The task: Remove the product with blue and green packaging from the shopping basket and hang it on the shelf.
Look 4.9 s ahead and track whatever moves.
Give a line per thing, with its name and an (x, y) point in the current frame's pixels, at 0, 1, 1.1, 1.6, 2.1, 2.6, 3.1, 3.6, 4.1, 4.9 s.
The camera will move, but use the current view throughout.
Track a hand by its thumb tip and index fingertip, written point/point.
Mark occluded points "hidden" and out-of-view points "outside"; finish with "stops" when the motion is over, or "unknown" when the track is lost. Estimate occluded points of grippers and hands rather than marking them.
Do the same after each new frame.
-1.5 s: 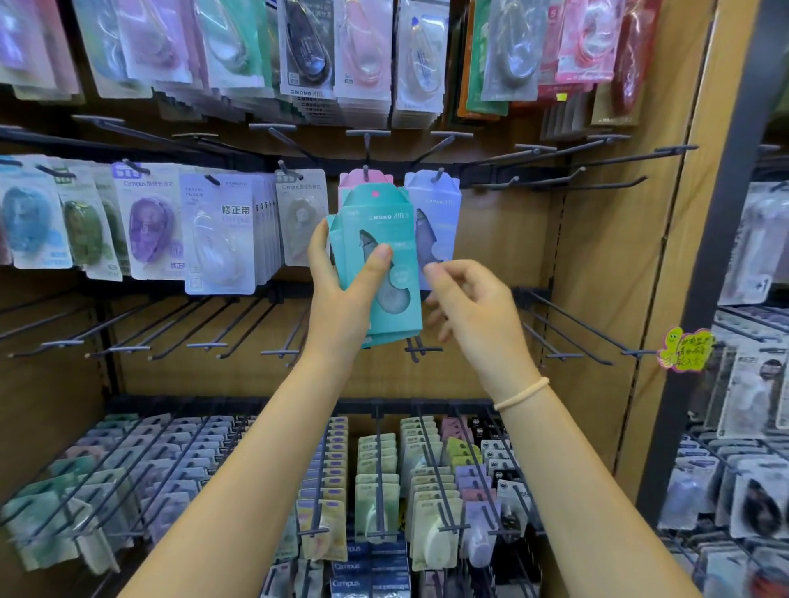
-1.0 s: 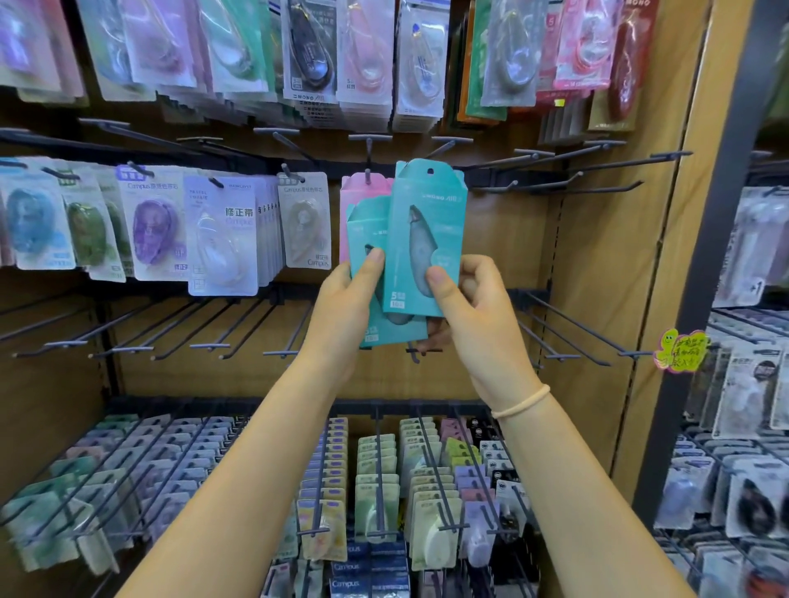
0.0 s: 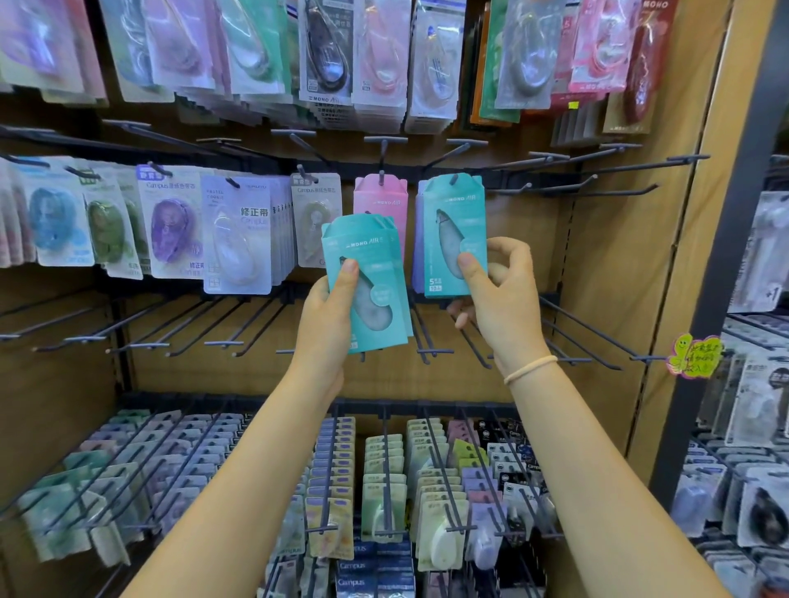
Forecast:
teal correction tape box: (454, 237) (459, 215) (459, 215) (459, 215) (459, 215) hidden hidden hidden hidden hidden
teal correction tape box: (371, 284) (422, 265) (425, 261) (460, 231) (456, 235) (444, 235) hidden hidden hidden hidden
teal correction tape box: (403, 286) hidden hidden (380, 266) (380, 264) (389, 250) (453, 234) stops
left hand: (349, 261)/(367, 266) (413, 240)/(396, 231) (393, 237)/(394, 231) (364, 267)/(347, 243) (363, 265)/(347, 242) (375, 257)/(359, 234) (437, 243)/(421, 220) (435, 238)/(415, 216) (436, 241)/(416, 219) (438, 235)/(417, 212)
right hand: (464, 250)/(482, 240) (419, 282)/(444, 277) (425, 280)/(446, 273) (464, 249)/(471, 244) (458, 246)/(488, 215) (440, 244)/(457, 249) (461, 241)/(486, 205) (460, 241)/(485, 193) (462, 242)/(486, 194) (467, 237)/(485, 193)

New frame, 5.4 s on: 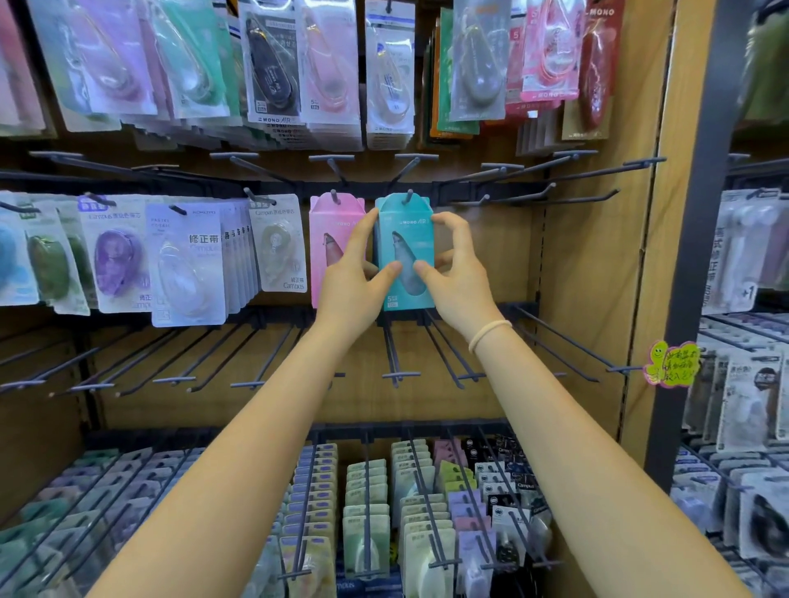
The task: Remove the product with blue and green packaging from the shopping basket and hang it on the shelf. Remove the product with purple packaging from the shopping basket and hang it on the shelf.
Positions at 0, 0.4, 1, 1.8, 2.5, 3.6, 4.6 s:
left hand: (395, 260)/(372, 206) (369, 312)/(351, 283) outside outside outside outside outside
right hand: (417, 261)/(432, 215) (426, 316)/(431, 286) outside outside outside outside outside

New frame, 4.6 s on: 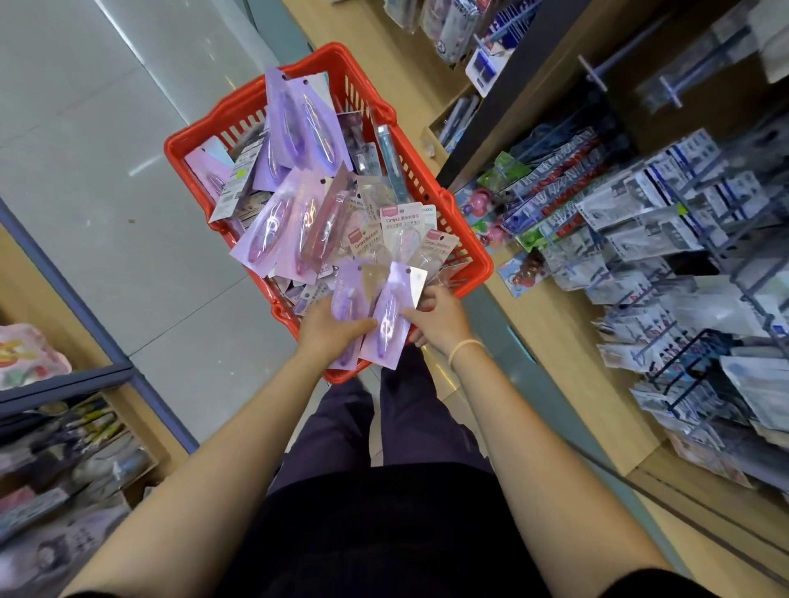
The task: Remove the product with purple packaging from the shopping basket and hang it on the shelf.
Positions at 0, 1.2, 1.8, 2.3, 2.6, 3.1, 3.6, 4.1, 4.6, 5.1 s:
purple correction tape pack: (393, 316) (515, 105) hidden hidden hidden hidden hidden hidden hidden hidden
purple correction tape pack: (350, 308) (390, 213) outside hidden hidden hidden hidden hidden hidden hidden
left hand: (373, 319)/(355, 313) (442, 220)/(425, 147) unknown
right hand: (401, 313)/(411, 307) (530, 111)/(508, 121) outside unknown

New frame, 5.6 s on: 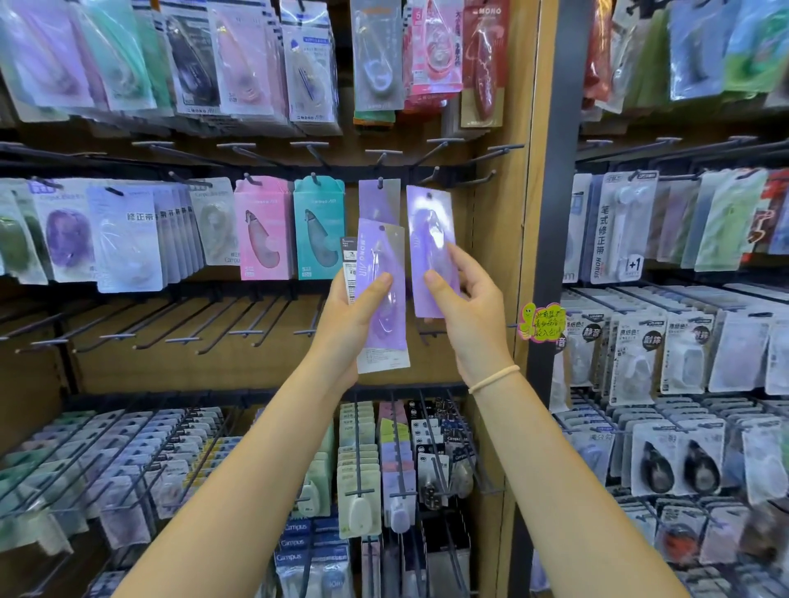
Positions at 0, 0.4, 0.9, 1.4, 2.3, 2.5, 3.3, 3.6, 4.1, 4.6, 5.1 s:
purple correction tape pack: (433, 252) (445, 222) (441, 229) (431, 211) (431, 211) (431, 211) (431, 211) (431, 211) (431, 211) (425, 225) (449, 215)
purple correction tape pack: (381, 289) (385, 283) (389, 275) (429, 269) (390, 233) (385, 235) (375, 185) hidden hidden hidden hidden
purple correction tape pack: (354, 284) (353, 273) (355, 269) (392, 273) (330, 291) (319, 288) (384, 259) (384, 234) (382, 239) stops
left hand: (389, 277)/(384, 260) (391, 272)/(380, 257) (403, 269)/(382, 250) (431, 273)/(430, 255) (327, 262)/(334, 255) (280, 250)/(330, 252) (379, 276)/(368, 253) (382, 245)/(363, 227) (379, 253)/(354, 220) stops
right hand: (427, 272)/(444, 245) (433, 238)/(452, 208) (432, 251)/(449, 220) (415, 312)/(433, 260) (385, 260)/(408, 219) (376, 258)/(400, 221) (400, 281)/(396, 276) (402, 247)/(401, 242) (406, 246)/(414, 246) (417, 245)/(426, 243) (447, 233)/(438, 229)

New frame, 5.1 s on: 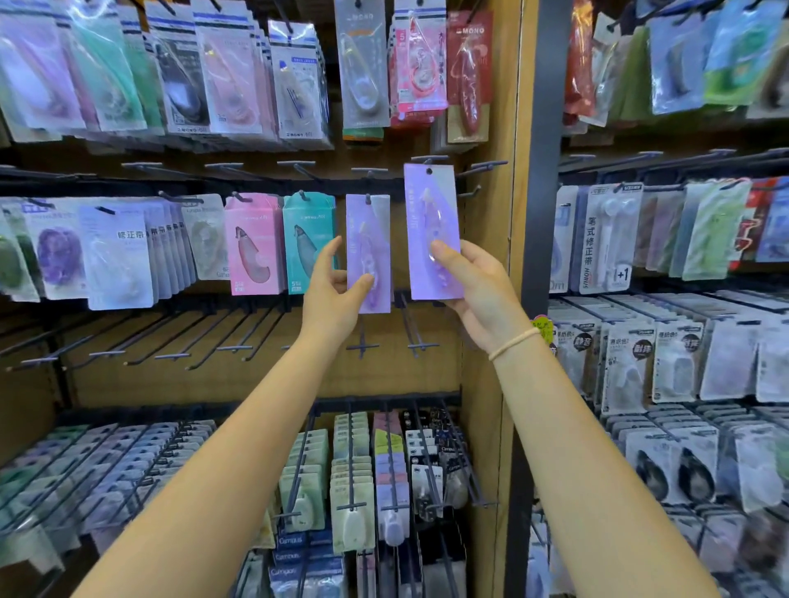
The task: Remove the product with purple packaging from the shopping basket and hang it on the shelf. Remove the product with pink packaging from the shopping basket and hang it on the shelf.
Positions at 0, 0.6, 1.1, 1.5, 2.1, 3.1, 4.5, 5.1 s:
purple correction tape pack: (433, 232) (363, 248) (366, 254) (367, 252) (368, 248) (369, 247) hidden hidden
purple correction tape pack: (369, 253) (357, 254) (347, 255) hidden hidden hidden hidden hidden
left hand: (370, 272)/(339, 236) (360, 270)/(344, 239) (367, 279)/(346, 242) (366, 271)/(345, 240) (365, 278)/(346, 240) (363, 280)/(349, 248) outside outside
right hand: (432, 248)/(424, 244) (365, 265)/(376, 257) (369, 266)/(390, 234) (378, 260)/(381, 239) (374, 273)/(376, 241) (378, 283)/(384, 252) outside outside

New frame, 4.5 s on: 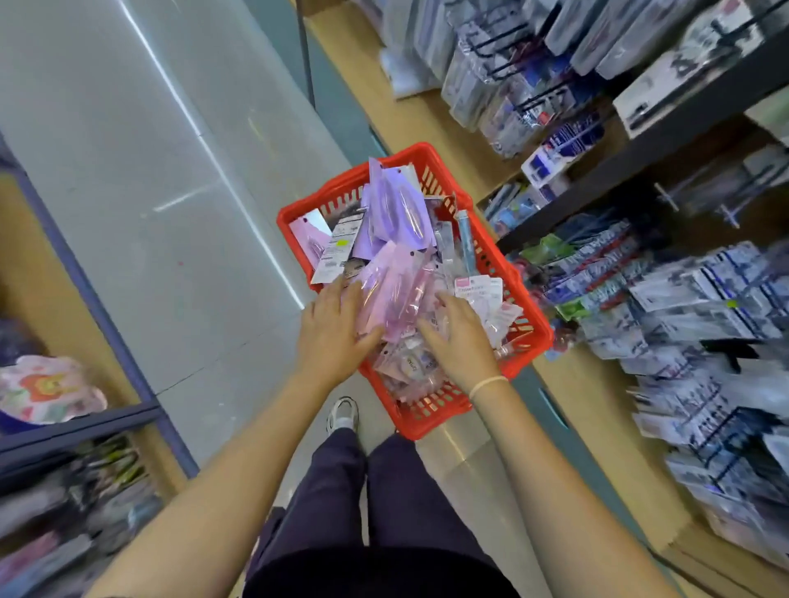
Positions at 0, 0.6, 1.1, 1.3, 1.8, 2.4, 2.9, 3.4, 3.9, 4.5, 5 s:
bunch of pink correction tape packs: (394, 291) (387, 295) (385, 303) (392, 302) (389, 297) (389, 304) (340, 311) (322, 258) (323, 208) (271, 220) (265, 220)
pink correction tape pack: hidden hidden hidden hidden hidden (430, 274) (397, 305) (393, 275) (353, 231) hidden hidden
pink correction tape pack with barcode label: (338, 248) (338, 248) (338, 248) (338, 248) (338, 248) (338, 248) (338, 248) (338, 248) (338, 248) (338, 248) (322, 231)
left hand: (381, 322)/(356, 290) (388, 319)/(356, 273) (395, 321)/(360, 302) (398, 309)/(369, 289) (391, 303)/(370, 286) (414, 308)/(382, 289) (347, 317)/(336, 300) (335, 257)/(326, 233) (364, 224)/(358, 200) (290, 220)/(281, 207) (284, 211)/(279, 208)
right hand: (418, 320)/(435, 295) (401, 316)/(423, 286) (403, 318)/(414, 312) (404, 316)/(416, 324) (414, 306)/(423, 286) (417, 312)/(404, 299) (387, 300)/(414, 291) (381, 261)/(408, 251) (369, 211)/(372, 213) (360, 230)/(355, 232) (320, 247)/(325, 245)

